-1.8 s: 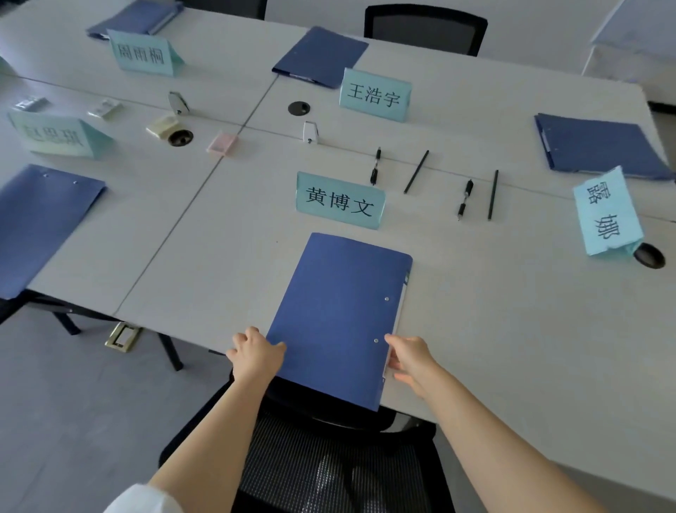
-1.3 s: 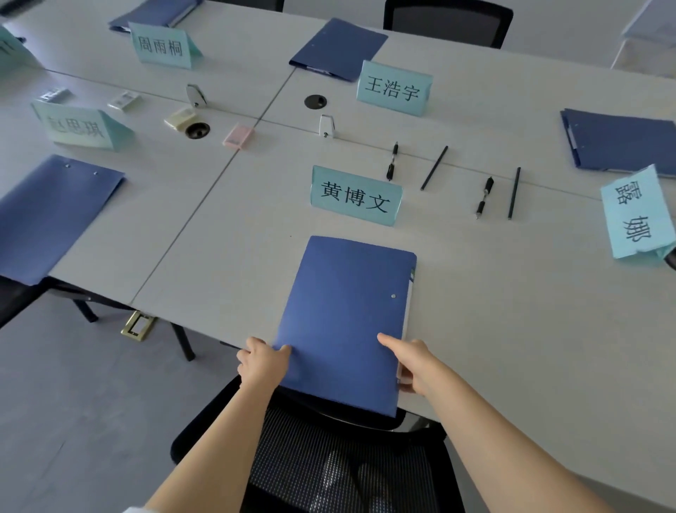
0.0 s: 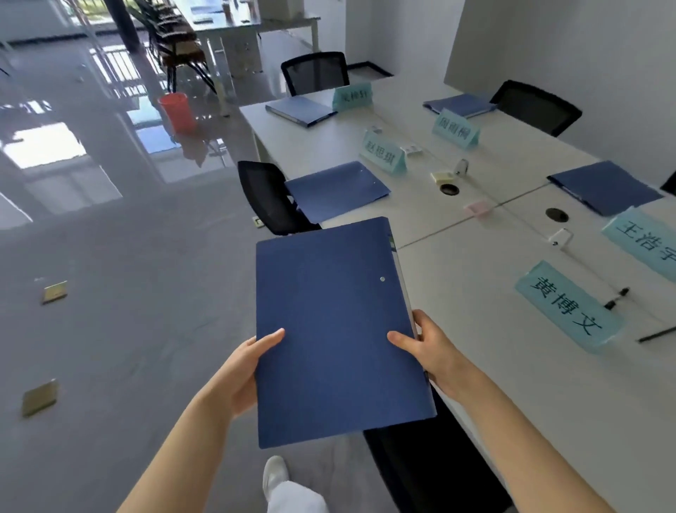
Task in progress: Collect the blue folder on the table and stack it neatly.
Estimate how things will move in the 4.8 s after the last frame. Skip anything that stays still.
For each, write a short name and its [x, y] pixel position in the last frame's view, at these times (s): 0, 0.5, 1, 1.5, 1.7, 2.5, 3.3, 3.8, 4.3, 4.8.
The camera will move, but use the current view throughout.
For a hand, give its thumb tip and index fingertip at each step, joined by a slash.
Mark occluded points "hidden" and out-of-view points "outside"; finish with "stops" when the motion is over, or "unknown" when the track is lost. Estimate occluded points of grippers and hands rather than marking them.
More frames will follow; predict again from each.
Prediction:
blue folder: [338, 333] [192, 277] [200, 194] [216, 171] [218, 171] [204, 159] hidden hidden hidden hidden
blue folder: [338, 190] [338, 190] [338, 190] [338, 190] [341, 190] [265, 151] [162, 135] [184, 119] [197, 98] [201, 82]
left hand: [288, 332]/[300, 334] [149, 264]/[165, 268] [176, 187]/[186, 193] [197, 165]/[204, 171] [197, 163]/[204, 171] [183, 132]/[200, 153] [124, 118]/[132, 124] [151, 92]/[158, 101] [175, 76]/[179, 83] [182, 55]/[185, 62]
right hand: [388, 331]/[390, 317] [259, 265]/[260, 270] [310, 218]/[312, 228] [318, 208]/[319, 227] [319, 203]/[319, 216] [282, 160]/[279, 151] [185, 127]/[191, 132] [198, 101]/[202, 97] [210, 81]/[216, 76] [212, 70]/[219, 68]

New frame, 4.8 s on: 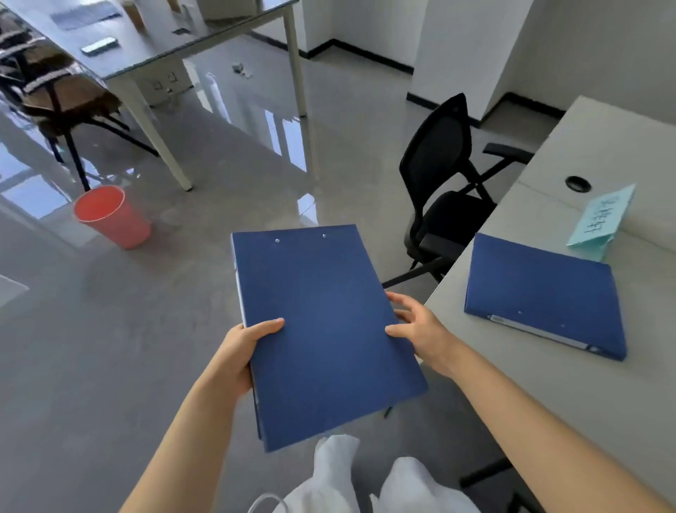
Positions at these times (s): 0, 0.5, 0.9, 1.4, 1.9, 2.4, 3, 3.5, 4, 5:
blue folder: [321, 332] [338, 256] [357, 229] [357, 214] [352, 205] [352, 199] [365, 176] [316, 119] hidden hidden
blue folder: [545, 294] [545, 294] [543, 291] [516, 289] [514, 293] [506, 296] [502, 228] [393, 136] [343, 105] [390, 53]
left hand: [287, 323]/[288, 322] [318, 235]/[317, 237] [345, 203]/[342, 208] [347, 185]/[346, 191] [343, 176]/[343, 181] [341, 165]/[343, 171] [347, 137]/[349, 147] [316, 81]/[324, 106] [319, 71]/[321, 81] [374, 3]/[375, 14]
right hand: [384, 327]/[380, 297] [464, 292]/[460, 302] [471, 285]/[465, 303] [433, 276]/[426, 296] [450, 269]/[423, 266] [445, 276]/[442, 274] [443, 222]/[449, 220] [382, 151]/[383, 145] [366, 108]/[361, 111] [426, 7]/[416, 12]

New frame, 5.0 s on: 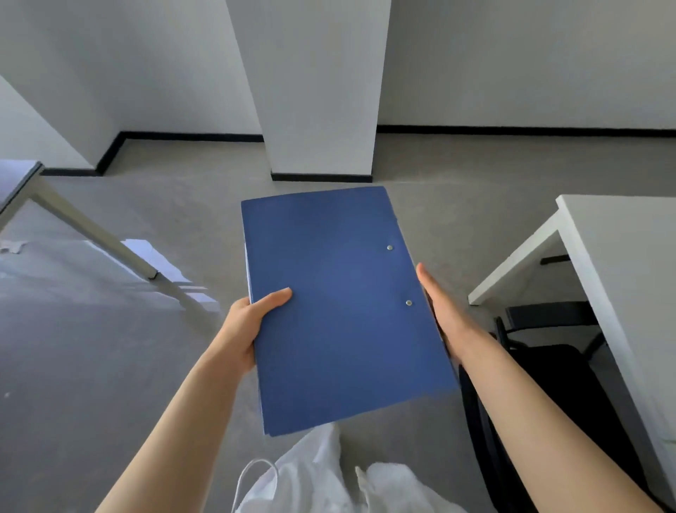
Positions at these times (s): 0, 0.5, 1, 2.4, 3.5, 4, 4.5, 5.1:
blue folder: [340, 307] [376, 190] [419, 101] [634, 55] outside outside outside outside
left hand: [293, 294]/[296, 296] [342, 172]/[343, 173] [392, 84]/[393, 93] [628, 33]/[624, 44] outside outside outside outside
right hand: [417, 268]/[398, 278] [417, 183]/[414, 198] [453, 100]/[455, 103] [668, 62]/[661, 80] outside outside outside outside

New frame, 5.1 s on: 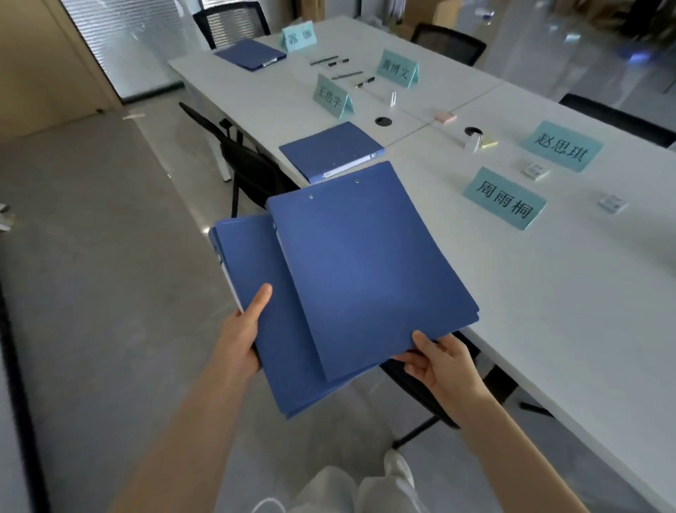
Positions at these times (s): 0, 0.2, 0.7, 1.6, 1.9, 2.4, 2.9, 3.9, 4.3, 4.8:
blue folder: [264, 307] [208, 297] hidden hidden hidden hidden hidden hidden hidden hidden
blue folder: [370, 270] [303, 280] [233, 260] [202, 192] [193, 175] [201, 123] [205, 117] [211, 111] [208, 104] hidden
blue folder: [332, 150] [332, 150] [332, 150] [332, 150] [332, 150] [334, 147] [331, 164] [327, 154] [295, 99] [196, 96]
left hand: [274, 284]/[279, 293] [236, 281]/[242, 291] [182, 252]/[188, 257] [154, 163]/[157, 174] [140, 141]/[147, 142] [172, 103]/[179, 105] [183, 97]/[189, 99] [189, 89]/[195, 89] [184, 77]/[190, 83] [143, 66]/[152, 77]
right hand: [414, 335]/[406, 328] [359, 334]/[355, 329] [315, 230]/[320, 247] [218, 146]/[232, 150] [235, 136]/[237, 163] [295, 148]/[300, 154] [288, 165]/[303, 164] [308, 141]/[314, 150] [274, 84]/[284, 104] [211, 71]/[215, 74]

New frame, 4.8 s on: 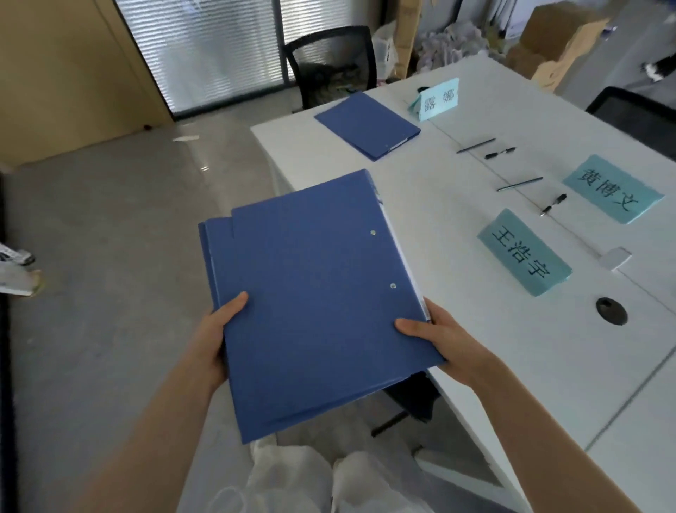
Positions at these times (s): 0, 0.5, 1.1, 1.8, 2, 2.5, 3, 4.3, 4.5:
blue folder: [327, 301] [150, 245] [140, 148] [164, 68] [167, 49] [226, 40] [285, 17] [303, 22] [304, 22]
blue folder: [368, 125] [368, 125] [368, 125] [368, 125] [368, 125] [368, 125] [370, 125] [341, 121] [341, 110]
left hand: [251, 294]/[261, 294] [96, 244]/[106, 242] [96, 144]/[107, 148] [133, 51]/[144, 63] [140, 33]/[148, 37] [204, 12]/[211, 18] [273, 3]/[278, 6] [301, 4]/[305, 8] [302, 2]/[305, 7]
right hand: [394, 321]/[386, 301] [211, 215]/[244, 249] [174, 132]/[183, 135] [197, 54]/[211, 71] [200, 40]/[210, 58] [265, 58]/[260, 61] [326, 96]/[346, 107] [309, 97]/[306, 103] [306, 90]/[307, 88]

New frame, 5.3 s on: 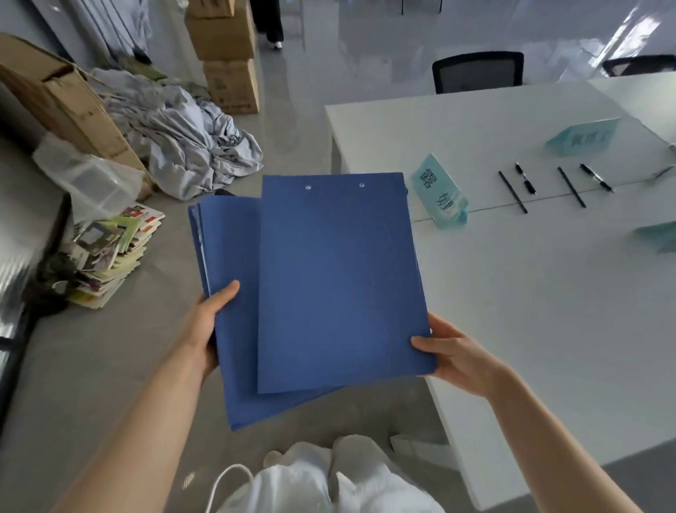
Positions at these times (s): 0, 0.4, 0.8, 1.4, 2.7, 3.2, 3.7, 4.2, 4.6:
blue folder: [232, 301] [116, 316] hidden hidden hidden hidden hidden hidden hidden
blue folder: [340, 280] [240, 310] [125, 316] [64, 257] [188, 89] [268, 65] [326, 55] [365, 57] [401, 72]
left hand: [241, 282]/[249, 281] [137, 312]/[158, 308] outside/[14, 317] outside [149, 41]/[157, 47] [242, 19]/[248, 24] [314, 7]/[319, 15] [365, 8]/[375, 19] [403, 22]/[416, 35]
right hand: [409, 343]/[393, 308] [316, 330]/[299, 314] [156, 274]/[164, 284] [83, 230]/[99, 215] [187, 55]/[205, 60] [273, 33]/[285, 37] [330, 29]/[342, 32] [361, 30]/[374, 42] [391, 51]/[406, 64]

